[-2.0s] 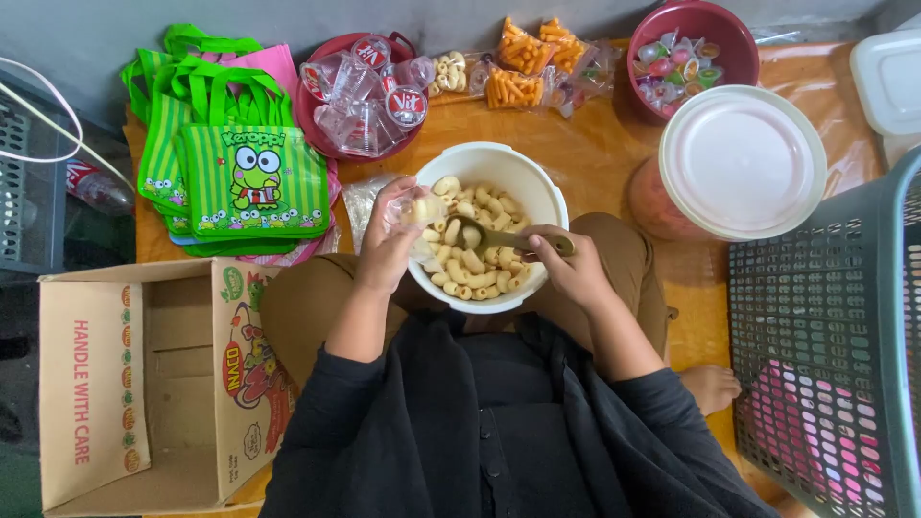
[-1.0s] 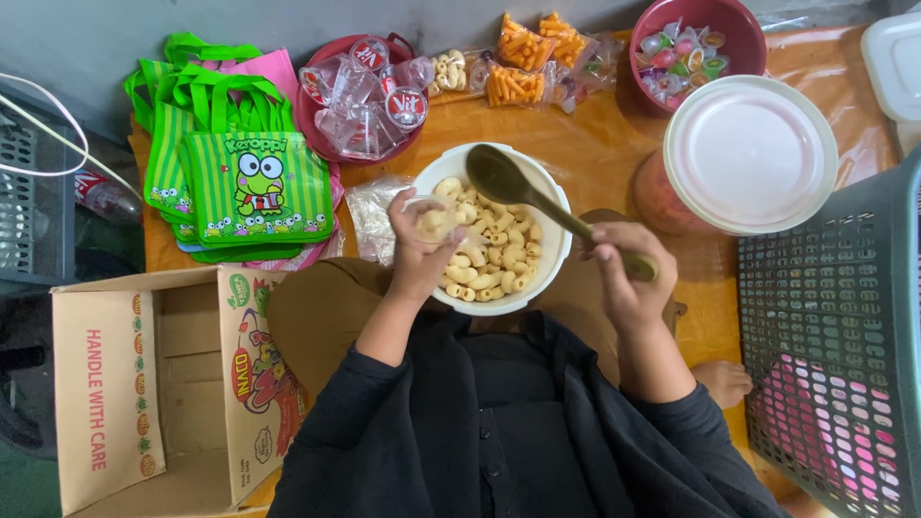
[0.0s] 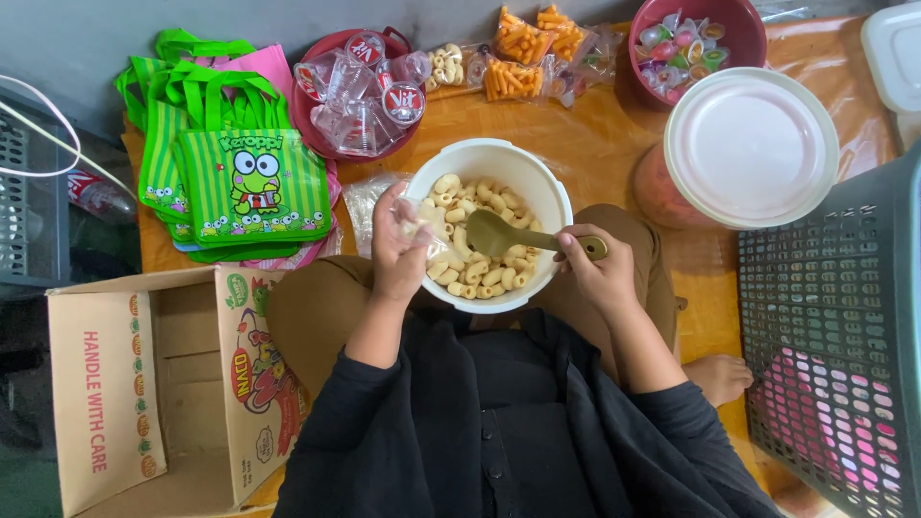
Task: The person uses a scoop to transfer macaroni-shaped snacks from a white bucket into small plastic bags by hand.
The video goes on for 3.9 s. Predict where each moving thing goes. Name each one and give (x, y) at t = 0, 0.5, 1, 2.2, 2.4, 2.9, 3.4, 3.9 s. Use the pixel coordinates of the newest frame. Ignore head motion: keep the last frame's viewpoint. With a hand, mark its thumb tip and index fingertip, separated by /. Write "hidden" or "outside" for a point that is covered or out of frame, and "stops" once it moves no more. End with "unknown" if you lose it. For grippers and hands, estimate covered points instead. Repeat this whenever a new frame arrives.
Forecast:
olive green plastic scoop: (527, 239) (545, 242) (535, 246) (507, 250) (522, 226) (559, 193) (521, 219) (548, 220)
small clear bag of macaroni snacks: (429, 235) (434, 233) (436, 238) (442, 240) (450, 243) (450, 227) (440, 242) (453, 234)
left hand: (427, 228)/(401, 188) (466, 248)/(404, 197) (455, 236)/(418, 188) (503, 274)/(453, 203) (477, 248)/(446, 199) (444, 247)/(425, 189) (452, 245)/(424, 183) (478, 255)/(436, 196)
right hand: (564, 234)/(559, 236) (579, 237)/(571, 239) (581, 227)/(571, 236) (530, 225)/(524, 243) (587, 205)/(564, 218) (578, 212)/(578, 208) (562, 205)/(558, 207) (606, 241)/(593, 241)

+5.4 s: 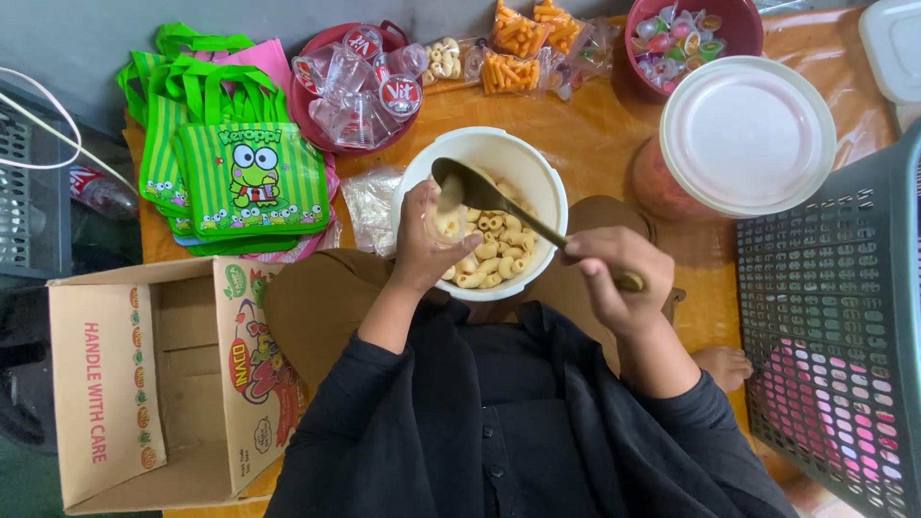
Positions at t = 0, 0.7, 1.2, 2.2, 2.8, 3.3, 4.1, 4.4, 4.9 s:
olive green plastic scoop: (524, 216) (519, 237) (526, 242) (531, 226) (536, 244) (568, 207) (518, 238) (531, 233) (530, 216)
small clear bag of macaroni snacks: (449, 223) (415, 214) (417, 213) (433, 222) (436, 225) (443, 225) (440, 232) (431, 228) (447, 227)
left hand: (482, 241)/(431, 184) (445, 212)/(379, 180) (435, 217)/(385, 185) (460, 234)/(413, 196) (463, 235)/(420, 197) (477, 243)/(431, 196) (429, 214)/(428, 197) (458, 245)/(413, 194) (480, 244)/(435, 195)
right hand: (581, 258)/(569, 251) (567, 220)/(554, 229) (571, 223)/(556, 232) (572, 219)/(562, 223) (588, 217)/(576, 235) (662, 209)/(626, 218) (553, 221)/(545, 232) (590, 206)/(573, 223) (591, 263)/(577, 248)

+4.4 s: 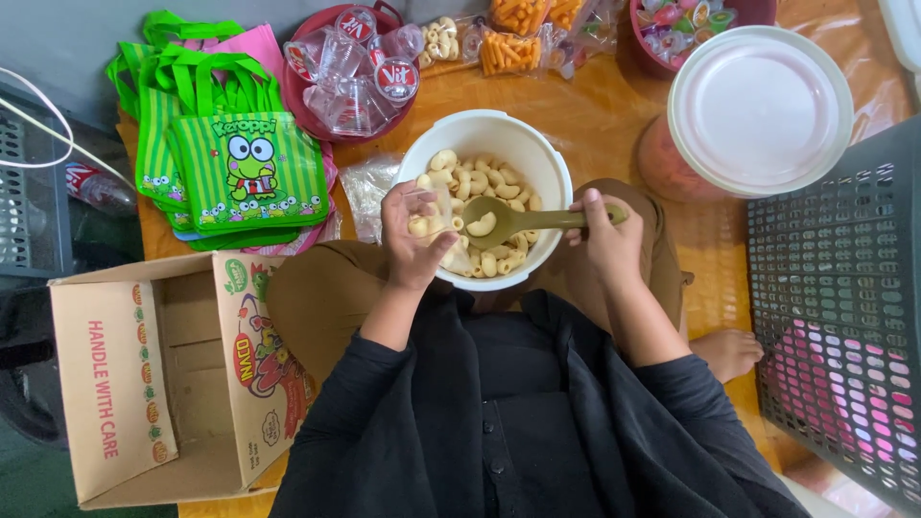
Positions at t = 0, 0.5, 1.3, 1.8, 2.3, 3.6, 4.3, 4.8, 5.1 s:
olive green plastic scoop: (534, 220) (532, 205) (528, 231) (543, 212) (540, 199) (537, 235) (526, 237) (566, 212) (577, 195)
small clear bag of macaroni snacks: (430, 219) (447, 217) (436, 215) (439, 217) (443, 215) (441, 215) (435, 211) (434, 215) (454, 211)
left hand: (459, 235)/(411, 184) (482, 234)/(434, 184) (461, 226)/(419, 189) (466, 228)/(424, 187) (470, 233)/(427, 189) (473, 228)/(411, 180) (443, 212)/(391, 172) (453, 225)/(417, 178) (481, 229)/(442, 178)
right hand: (595, 191)/(576, 209) (596, 252)/(581, 236) (570, 201)/(561, 217) (614, 185)/(597, 201) (610, 247)/(594, 229) (561, 215)/(566, 223) (562, 199)/(554, 218) (642, 172)/(622, 194) (668, 177)/(644, 195)

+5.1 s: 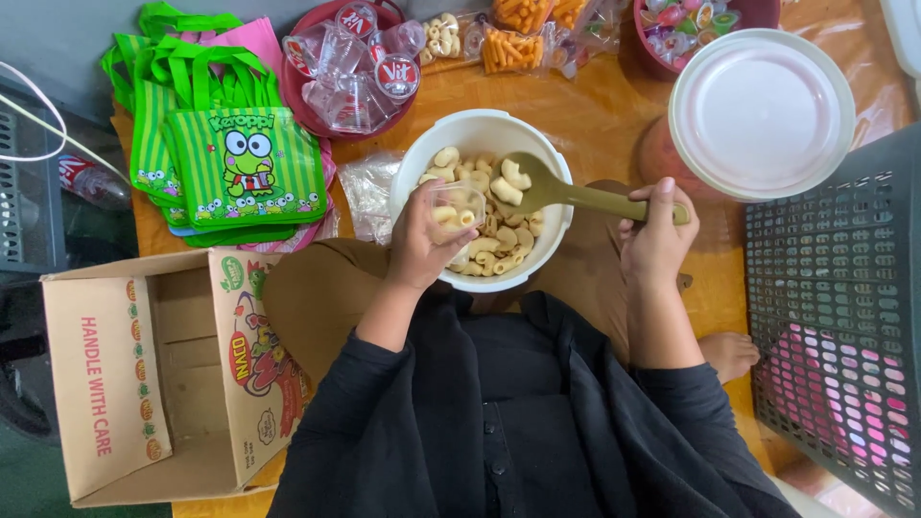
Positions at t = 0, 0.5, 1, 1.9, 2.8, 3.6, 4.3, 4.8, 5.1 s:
olive green plastic scoop: (578, 197) (551, 209) (543, 229) (576, 202) (554, 186) (474, 181) stops
small clear bag of macaroni snacks: (455, 213) (458, 215) (440, 222) (439, 208) (451, 208) (445, 213) (448, 215) (447, 217) (460, 238)
left hand: (482, 232)/(443, 179) (483, 235)/(439, 181) (447, 215)/(436, 196) (456, 217)/(405, 174) (459, 224)/(431, 179) (458, 229)/(426, 184) (462, 233)/(431, 187) (474, 235)/(448, 181) (463, 236)/(464, 196)
right hand: (670, 181)/(645, 198) (657, 242)/(616, 243) (560, 219)/(565, 223) (668, 175)/(638, 195) (590, 197)/(584, 204) (463, 241)/(457, 215) (460, 247)/(465, 218) (462, 245)/(455, 198) (458, 241)/(454, 211)

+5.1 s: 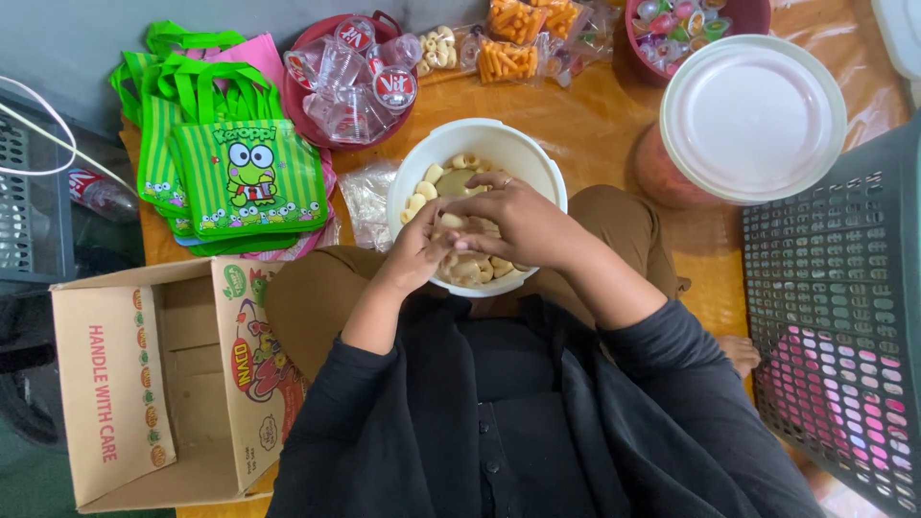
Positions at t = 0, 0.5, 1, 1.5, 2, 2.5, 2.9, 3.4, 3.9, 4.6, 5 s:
small clear bag of macaroni snacks: (458, 242) (458, 229) (449, 223) (458, 236) (456, 227) (459, 230) (463, 231) stops
left hand: (460, 241)/(461, 201) (476, 237)/(459, 187) (475, 232)/(437, 176) (469, 219)/(462, 211) (462, 229)/(451, 200) (460, 224)/(445, 192) (450, 215)/(449, 205) (469, 232)/(455, 201) (469, 229)/(462, 204) (469, 216)/(467, 206) (466, 202)/(453, 211)
right hand: (455, 245)/(451, 215) (460, 205)/(466, 208) (471, 212)/(476, 205) (472, 220)/(475, 213) (482, 201)/(488, 199) (479, 211)/(483, 207) (478, 212)/(482, 201) (468, 233)/(465, 193) (477, 240)/(465, 187) (471, 211)/(470, 211) (473, 212)/(474, 201)

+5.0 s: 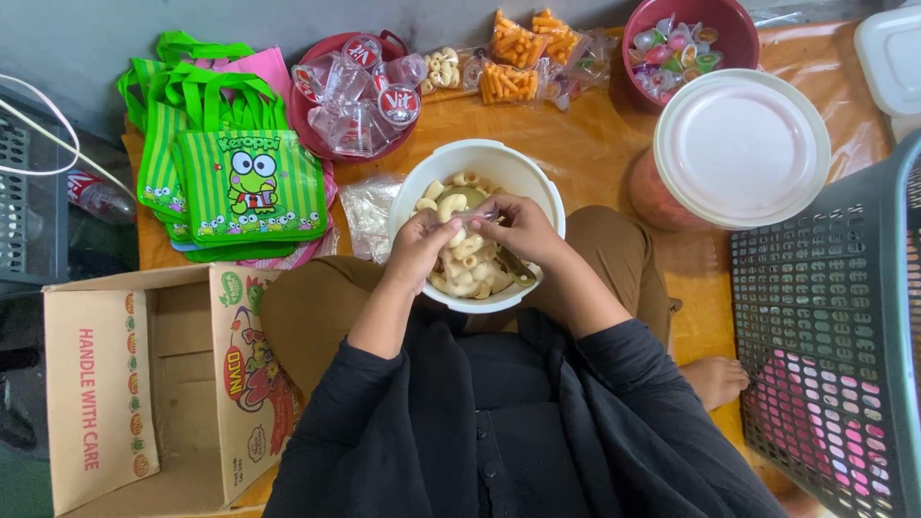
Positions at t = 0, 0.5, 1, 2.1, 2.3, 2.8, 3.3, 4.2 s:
small clear bag of macaroni snacks: (463, 242) (459, 241) (453, 237) (464, 250) (463, 248) (463, 249) (459, 246) (490, 223)
left hand: (463, 219)/(450, 226) (452, 218)/(449, 210) (430, 219)/(433, 212) (458, 235)/(458, 234) (460, 236)/(462, 235) (460, 236)/(460, 230) (448, 231)/(452, 232) (366, 305)/(368, 276)
right hand: (469, 227)/(471, 217) (476, 220)/(481, 208) (478, 223)/(482, 216) (460, 240)/(465, 234) (464, 239)/(468, 236) (466, 235)/(470, 231) (472, 228)/(475, 225) (542, 190)/(539, 197)

